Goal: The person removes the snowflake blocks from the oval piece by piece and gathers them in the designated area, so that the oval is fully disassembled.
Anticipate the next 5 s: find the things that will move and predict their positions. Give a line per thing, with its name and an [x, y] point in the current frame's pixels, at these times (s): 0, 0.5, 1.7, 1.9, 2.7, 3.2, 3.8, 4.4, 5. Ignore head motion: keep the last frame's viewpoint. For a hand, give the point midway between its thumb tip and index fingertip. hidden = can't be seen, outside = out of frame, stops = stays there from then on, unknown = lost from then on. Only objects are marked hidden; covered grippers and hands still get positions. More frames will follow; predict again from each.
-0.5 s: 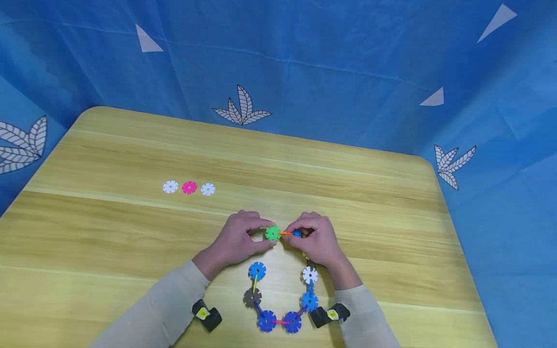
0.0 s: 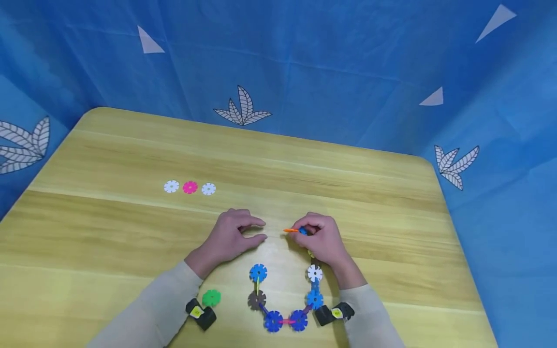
green snowflake block: [211, 298] [211, 298] [211, 298] [217, 290] [214, 263] [207, 227] [205, 208] stops
left hand: [268, 231] [265, 225] [225, 285] [223, 290] [220, 263] [213, 224] [210, 206] [214, 205] [239, 210]

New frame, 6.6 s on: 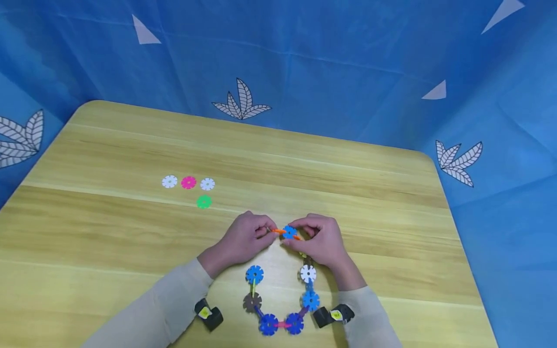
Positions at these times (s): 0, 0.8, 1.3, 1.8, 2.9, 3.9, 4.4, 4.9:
orange snowflake block: [278, 231] [261, 223] [247, 218] [215, 204] [179, 202] stops
blue snowflake block: [289, 232] [293, 228] [292, 229] [292, 229] [292, 228] [287, 232] [288, 232] [277, 236]
multicolored chain of snowflake blocks: [294, 324] [299, 320] [298, 320] [297, 318] [298, 318] [297, 319] [298, 320] [308, 314]
left hand: [279, 234] [263, 226] [250, 221] [219, 208] [181, 202] [189, 198] [206, 201] [235, 209]

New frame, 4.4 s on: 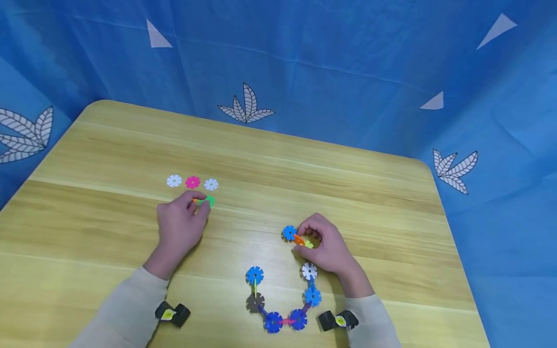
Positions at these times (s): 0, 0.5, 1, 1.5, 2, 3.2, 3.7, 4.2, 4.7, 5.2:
blue snowflake block: [289, 233] [279, 236] [279, 236] [279, 234] [278, 234] [261, 231] [249, 222] [212, 202] [223, 191] [229, 187]
multicolored chain of snowflake blocks: [298, 320] [309, 314] [310, 314] [320, 303] stops
left hand: [210, 200] [238, 208] [278, 232] [281, 237] [284, 237] [271, 234] [256, 222] [221, 201] [230, 190] [233, 186]

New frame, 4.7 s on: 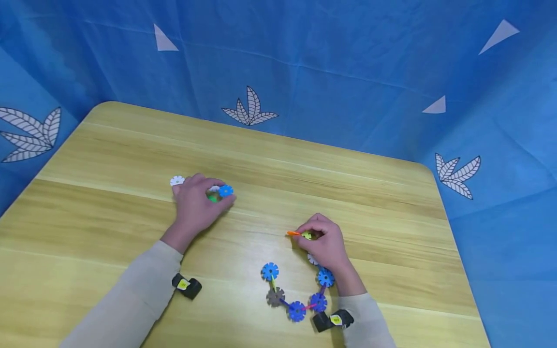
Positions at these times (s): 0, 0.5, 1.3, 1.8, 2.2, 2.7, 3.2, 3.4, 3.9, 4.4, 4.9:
orange snowflake block: [294, 233] [294, 233] [294, 233] [294, 233] [294, 233] [292, 237] [291, 238] [291, 238] [290, 240] [286, 240] [276, 233]
yellow-green snowflake block: [306, 235] [307, 235] [306, 236] [306, 235] [304, 236] [303, 238] [300, 239] [299, 240] [298, 241] [296, 241] [301, 242]
multicolored chain of snowflake blocks: [318, 303] [318, 304] [318, 303] [318, 303] [319, 303] [329, 300] [329, 301] stops
left hand: [232, 191] [236, 188] [237, 186] [247, 191] [253, 196] [276, 218] [292, 240] [293, 240] [291, 242] [287, 244] [278, 236]

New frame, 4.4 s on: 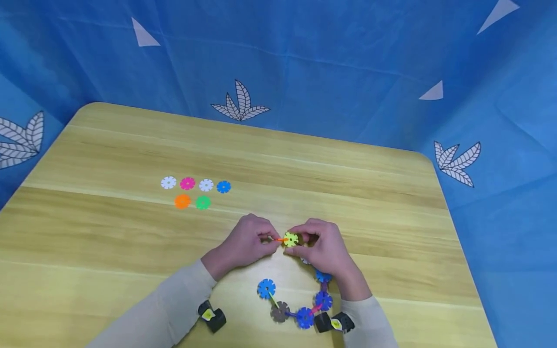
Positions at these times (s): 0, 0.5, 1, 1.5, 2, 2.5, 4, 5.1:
orange snowflake block: [280, 239] [269, 232] [266, 223] [247, 200] [240, 193] [240, 190] stops
left hand: [282, 242] [272, 235] [269, 225] [249, 203] [242, 192] [242, 191] [282, 231] [289, 246]

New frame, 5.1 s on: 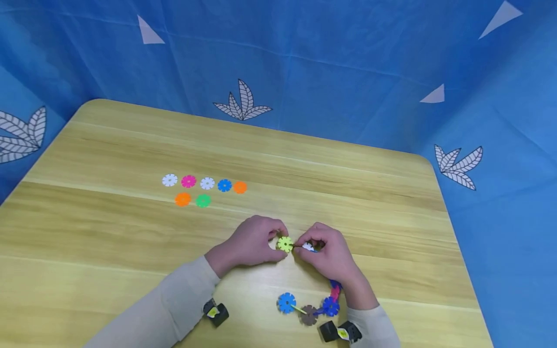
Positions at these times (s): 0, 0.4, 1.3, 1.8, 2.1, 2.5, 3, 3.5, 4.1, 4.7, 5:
yellow-green snowflake block: [285, 245] [283, 244] [272, 232] [239, 207] [226, 204] [222, 202] stops
left hand: [290, 246] [290, 247] [276, 235] [245, 210] [233, 205] [228, 204] [227, 202] [227, 200] [226, 200] [241, 206] [273, 231]
right hand: [297, 247] [297, 248] [303, 249] [300, 250] [301, 250] [302, 250] [301, 250] [300, 249] [309, 251] [302, 254] [300, 254]

